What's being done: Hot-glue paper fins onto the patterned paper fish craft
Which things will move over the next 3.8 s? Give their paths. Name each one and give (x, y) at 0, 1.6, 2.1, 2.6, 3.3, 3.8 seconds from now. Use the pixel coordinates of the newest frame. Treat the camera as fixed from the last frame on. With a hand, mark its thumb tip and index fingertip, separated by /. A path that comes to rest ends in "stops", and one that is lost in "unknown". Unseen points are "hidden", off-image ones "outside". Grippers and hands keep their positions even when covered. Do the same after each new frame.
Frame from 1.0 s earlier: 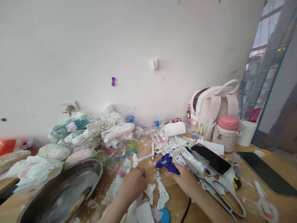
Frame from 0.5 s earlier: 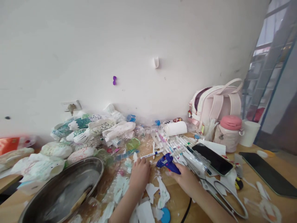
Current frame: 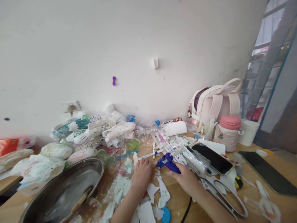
bunch of white paper scraps: (138, 204) (138, 204) (130, 196) (125, 190) (126, 199) hidden

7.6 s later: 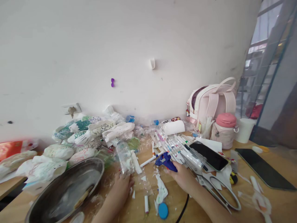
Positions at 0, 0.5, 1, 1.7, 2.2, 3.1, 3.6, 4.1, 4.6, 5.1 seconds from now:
clear plastic bottle: (124, 157) (132, 156) (147, 149) stops
folded white paper strip: (136, 164) (137, 163) (137, 163) (137, 163) (137, 163) (137, 155) stops
left hand: (130, 180)/(132, 176) (138, 181)/(139, 179) (133, 186)/(135, 190) (118, 209)/(127, 208) unknown

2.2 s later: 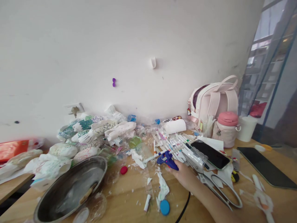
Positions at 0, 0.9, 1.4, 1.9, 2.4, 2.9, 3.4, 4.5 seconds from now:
folded white paper strip: (139, 161) (138, 154) stops

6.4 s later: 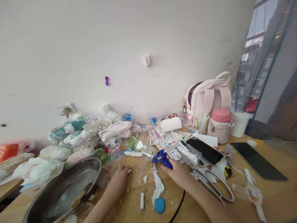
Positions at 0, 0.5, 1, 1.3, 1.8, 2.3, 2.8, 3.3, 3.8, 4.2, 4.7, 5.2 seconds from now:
clear plastic bottle: (143, 145) (143, 145) (143, 145) (143, 145) (142, 139) (119, 147) (114, 151) stops

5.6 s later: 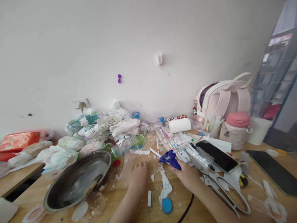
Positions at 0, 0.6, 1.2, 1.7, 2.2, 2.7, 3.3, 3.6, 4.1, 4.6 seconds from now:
blue hot glue gun: (170, 158) (169, 158) (167, 158) (176, 150) (177, 149) (177, 149) (180, 148) stops
left hand: (141, 171)/(145, 166) (141, 173)/(146, 167) (140, 167)/(144, 163) (152, 165)/(156, 163) (152, 160)/(157, 161) (153, 161)/(159, 161) (151, 161)/(158, 161) (151, 161)/(156, 160) (154, 161)/(156, 166) (154, 160)/(159, 161)
right hand: (171, 167)/(170, 163) (170, 167)/(169, 164) (170, 168)/(168, 165) (176, 160)/(178, 164) (177, 158)/(178, 163) (177, 158)/(179, 163) (179, 156)/(180, 160) stops

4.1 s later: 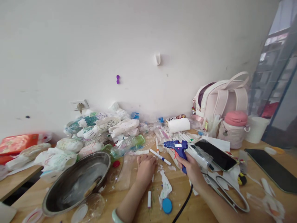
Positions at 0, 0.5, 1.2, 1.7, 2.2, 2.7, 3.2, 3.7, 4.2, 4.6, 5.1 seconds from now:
blue hot glue gun: (178, 147) (178, 147) (184, 145) (184, 145) (183, 145) stops
left hand: (153, 161)/(156, 166) (154, 160)/(159, 162) (150, 159)/(154, 159) (153, 157)/(154, 162) (159, 159)/(163, 156) (159, 159)/(159, 160) (149, 154)/(150, 159) (157, 160)/(157, 161) (151, 159)/(154, 160) (159, 162)/(158, 163) (157, 164)/(160, 163)

